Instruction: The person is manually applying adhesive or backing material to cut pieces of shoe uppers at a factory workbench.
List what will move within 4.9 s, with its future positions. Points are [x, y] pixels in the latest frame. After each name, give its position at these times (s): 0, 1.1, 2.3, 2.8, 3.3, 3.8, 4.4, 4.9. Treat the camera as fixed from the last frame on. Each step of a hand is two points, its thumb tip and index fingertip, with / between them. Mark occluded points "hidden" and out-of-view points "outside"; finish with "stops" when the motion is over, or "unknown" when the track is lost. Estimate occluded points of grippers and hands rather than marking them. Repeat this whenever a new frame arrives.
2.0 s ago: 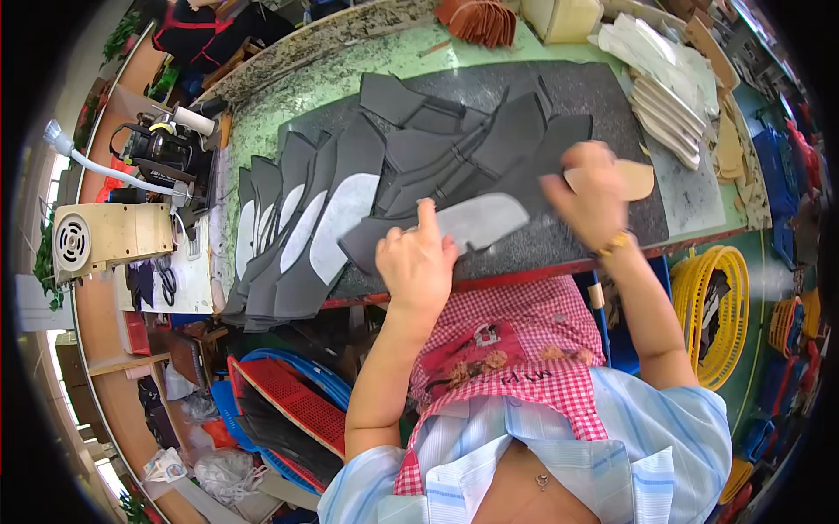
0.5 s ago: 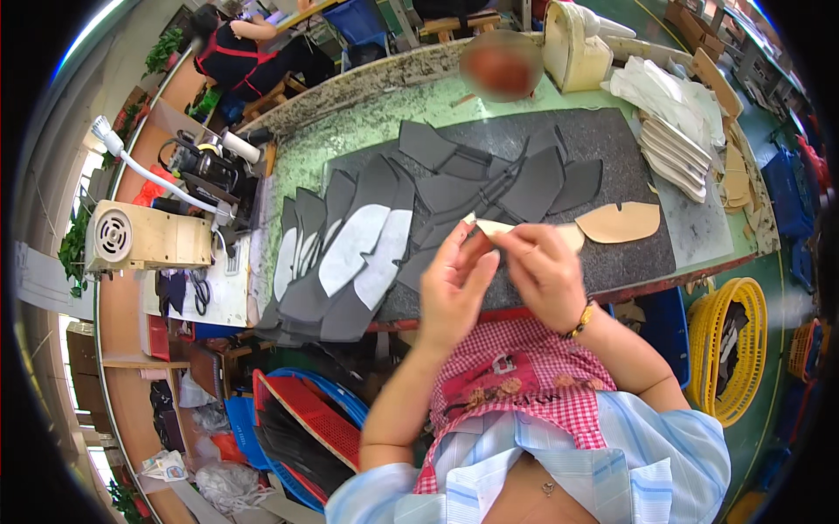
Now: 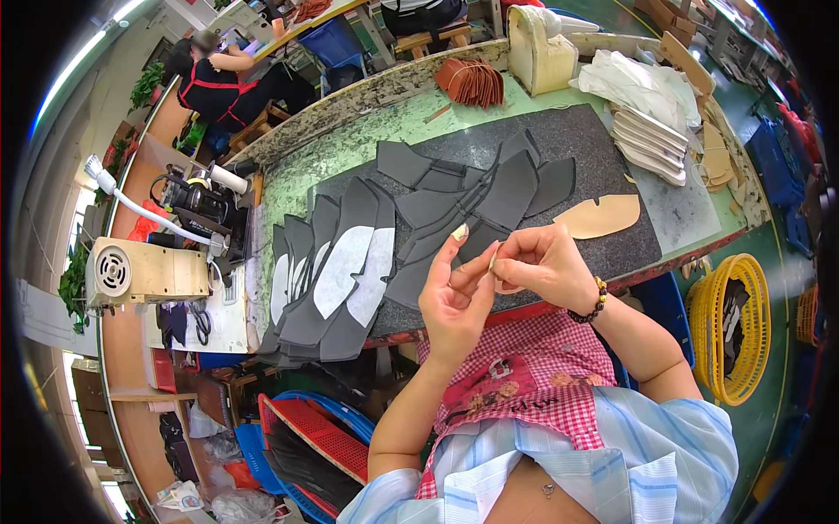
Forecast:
black shoe upper piece: [417, 278] [417, 278] [461, 236] [340, 273] stops
white adhesive patch: [496, 262] [498, 255] [458, 244] [340, 273] stops
white adhesive patch: [599, 216] [599, 216] [602, 213] [567, 222] [547, 225] [523, 247] [501, 275] [481, 251]
tan backing paper: hidden hidden hidden hidden hidden [520, 249] [546, 293] [563, 323]
left hand: [490, 271]/[465, 232] [469, 284]/[442, 264] [431, 260]/[416, 241] [569, 281]/[559, 243] [524, 222]/[512, 200] [483, 221]/[479, 208] [490, 242]/[494, 227] [435, 206]/[432, 191]
right hand: [497, 265]/[496, 272] [517, 243]/[513, 209] [580, 233]/[581, 216] [608, 202]/[601, 195] [537, 227]/[528, 210] [522, 225]/[518, 209] [507, 260]/[512, 259] [604, 354]/[604, 351]

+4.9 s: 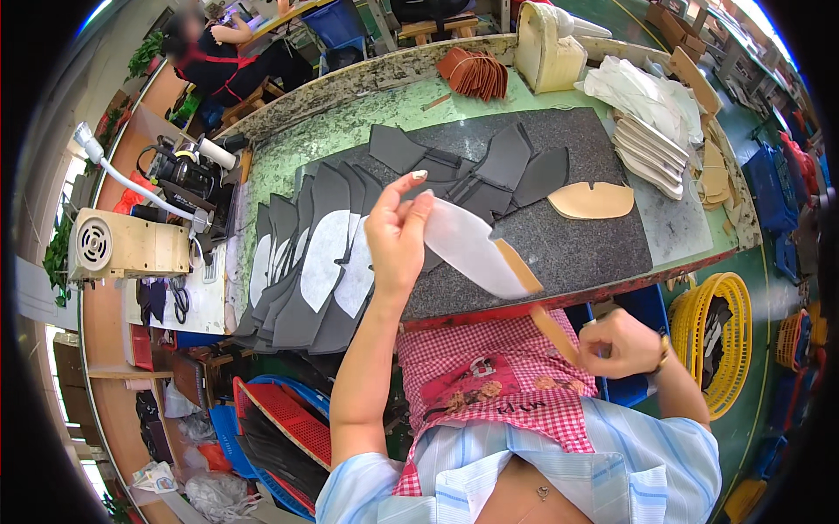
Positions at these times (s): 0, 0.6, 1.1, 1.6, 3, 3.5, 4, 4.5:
black shoe upper piece: [485, 216] [474, 250] [472, 245] [466, 262] [483, 252] [484, 246] [359, 248] [350, 262]
black shoe upper piece: hidden hidden hidden hidden hidden hidden [485, 198] [499, 264]
white adhesive patch: [477, 249] [577, 236] [480, 253] [476, 263] [494, 264] [507, 252] [332, 263] [350, 262]
left hand: [429, 195]/[428, 179] [466, 288]/[464, 240] [443, 258]/[419, 222] [489, 299]/[487, 262] [497, 239]/[486, 201] [494, 257]/[481, 211] [421, 248]/[408, 203] [487, 304]/[496, 275]
right hand: [590, 363]/[590, 359] [607, 221]/[597, 206] [496, 249]/[505, 238] [525, 264]/[536, 265] [510, 247]/[511, 245] [586, 274]/[598, 265] [571, 154]/[574, 120] [585, 154]/[590, 154]

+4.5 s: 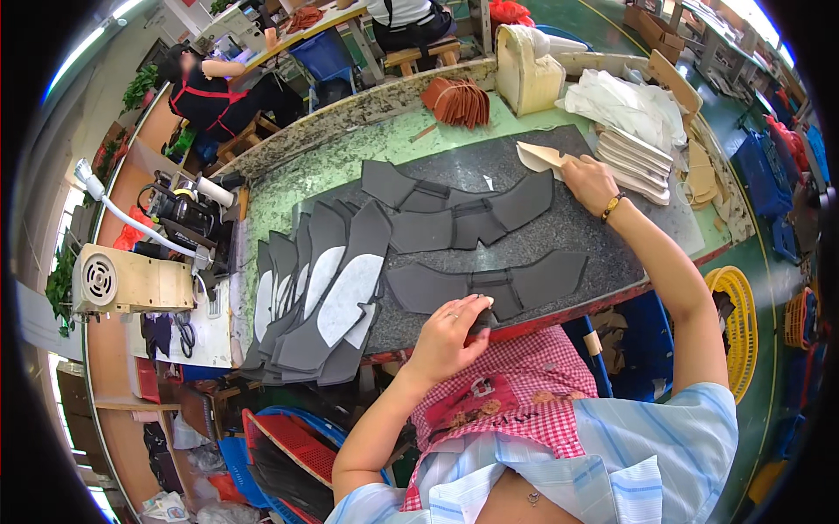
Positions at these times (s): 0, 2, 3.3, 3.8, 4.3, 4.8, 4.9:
black shoe upper piece: [490, 288] [489, 292] [489, 292] [496, 284] [361, 280] [368, 287] [368, 287]
white adhesive patch: hidden [511, 242] [499, 301] [501, 294] [361, 280] [368, 287] [368, 287]
white adhesive patch: [544, 157] [507, 212] [507, 212] [507, 212] [499, 201] [490, 280] [497, 292]
white adhesive patch: [537, 161] [560, 178] stops
left hand: [482, 327]/[488, 299] [484, 245]/[477, 223] [467, 299]/[457, 265] [468, 291]/[469, 257] [338, 288]/[322, 258] [466, 264]/[445, 238] [466, 274]/[448, 247]
right hand: [566, 173]/[571, 173] [531, 262]/[530, 263] [531, 296]/[544, 268] [530, 292]/[536, 261] [528, 208]/[524, 200] [475, 259]/[471, 253] [482, 266]/[476, 268]

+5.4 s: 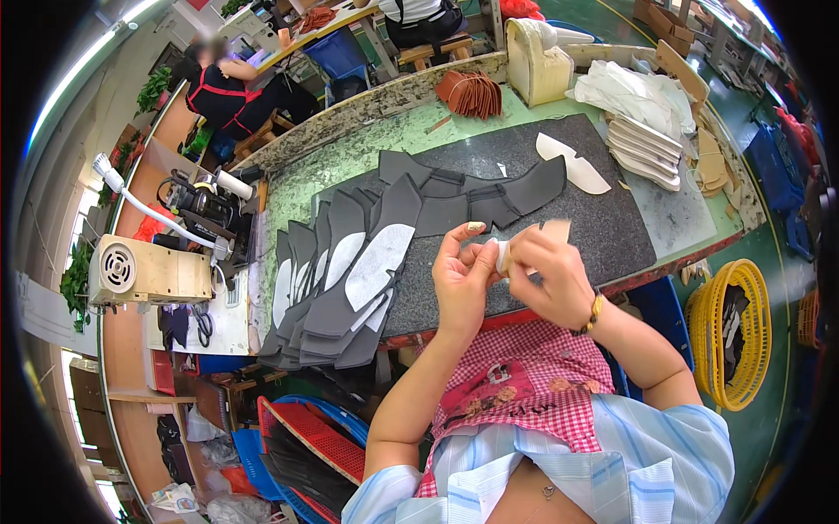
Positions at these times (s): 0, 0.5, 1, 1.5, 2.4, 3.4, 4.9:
black shoe upper piece: [488, 206] [488, 206] [522, 266] [375, 266] stops
black shoe upper piece: [442, 182] [442, 182] [442, 182] [442, 182] [442, 182] [442, 182] [523, 234]
white adhesive patch: [524, 245] [590, 279] [592, 249] [532, 264] [535, 258] [541, 264] [375, 266]
tan backing paper: [551, 233] [561, 269] [570, 308] [570, 308] [570, 308] [570, 308] hidden
left hand: [493, 244]/[479, 225] [561, 348]/[574, 334] [520, 295]/[514, 247] [511, 275]/[500, 244] [551, 255]/[537, 225] [548, 245]/[539, 218] [516, 260]/[533, 234]
right hand: [515, 267]/[515, 264] [599, 268]/[585, 263] [622, 243]/[609, 231] [555, 272]/[559, 268] [559, 255]/[561, 246] [559, 258]/[564, 256] [583, 196]/[587, 169]

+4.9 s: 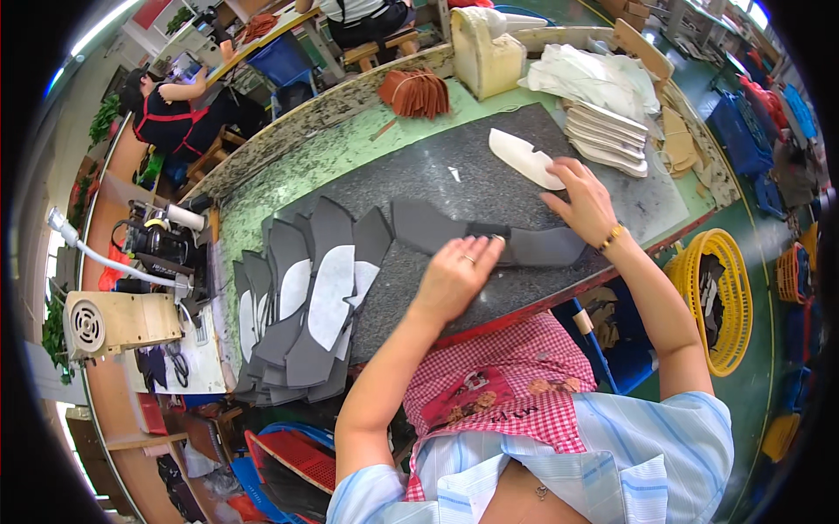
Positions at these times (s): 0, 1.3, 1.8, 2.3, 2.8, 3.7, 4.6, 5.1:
stack of black shoe uppers with white patches: [308, 299] [308, 299] [308, 299] [308, 299] [308, 299] [308, 299] [287, 313] [267, 316]
black shoe upper piece: [488, 238] [504, 277] [504, 277] [504, 277] [504, 277] [465, 269] hidden hidden
white adhesive patch: [527, 159] [511, 271] [506, 323] [548, 339] [513, 291] [468, 273] hidden hidden
tan backing paper: hidden [515, 263] [581, 319] [538, 332] [488, 344] hidden hidden hidden
left hand: [482, 267]/[497, 239] [490, 290]/[474, 260] [462, 317]/[456, 281] [518, 360]/[505, 295] [489, 305]/[463, 263] [457, 294]/[437, 259] [309, 314]/[281, 286] [253, 300]/[243, 308]
right hand: [549, 194]/[552, 165] [502, 294]/[502, 302] [611, 310]/[602, 310] [586, 315]/[547, 302] [549, 273]/[547, 240] [558, 281]/[549, 252] [311, 317]/[321, 271] [294, 304]/[320, 284]

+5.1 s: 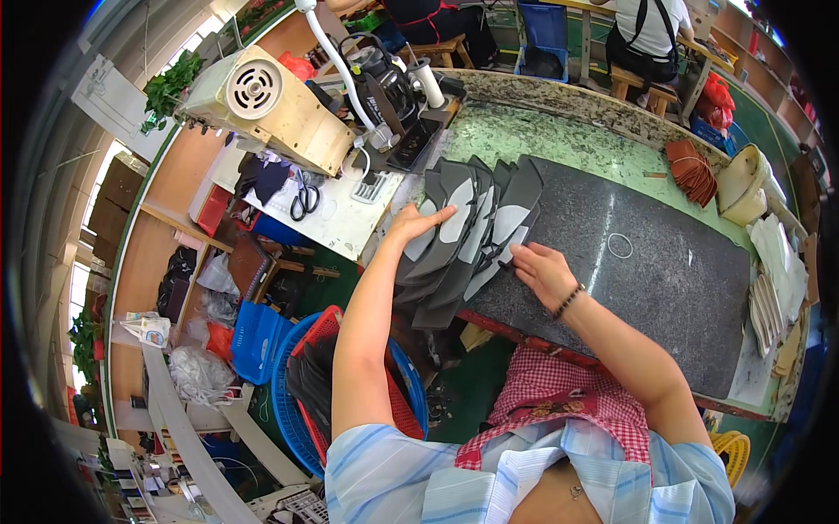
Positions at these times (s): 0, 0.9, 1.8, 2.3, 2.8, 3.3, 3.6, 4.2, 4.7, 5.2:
stack of black shoe uppers with white patches: [461, 236] [591, 256] [610, 285] [408, 321] [395, 300] [541, 307] [535, 309] [616, 280] [624, 274] [734, 385]
black shoe upper with white patch: hidden [453, 259] [453, 259] [463, 246] [463, 269] [581, 293] hidden hidden hidden hidden
white rubber band: [620, 245] [620, 245] [620, 245] [620, 245] [620, 245] [620, 245] [622, 244] [642, 274] [661, 307] [711, 396]
left hand: [458, 212]/[421, 207] [596, 266]/[542, 213] [613, 312]/[599, 275] [395, 351]/[422, 310] [381, 312]/[401, 294] [510, 332]/[554, 290] [509, 333]/[568, 307] [602, 350]/[608, 287] [603, 296]/[598, 211] [723, 422]/[755, 344]
right hand: [513, 250]/[526, 246] [601, 288]/[596, 258] [647, 298]/[639, 267] [468, 300]/[464, 248] [477, 333]/[465, 323] [616, 360]/[620, 356] [621, 263]/[627, 249] [680, 300]/[661, 295] [708, 410]/[703, 375] [719, 425]/[722, 386]

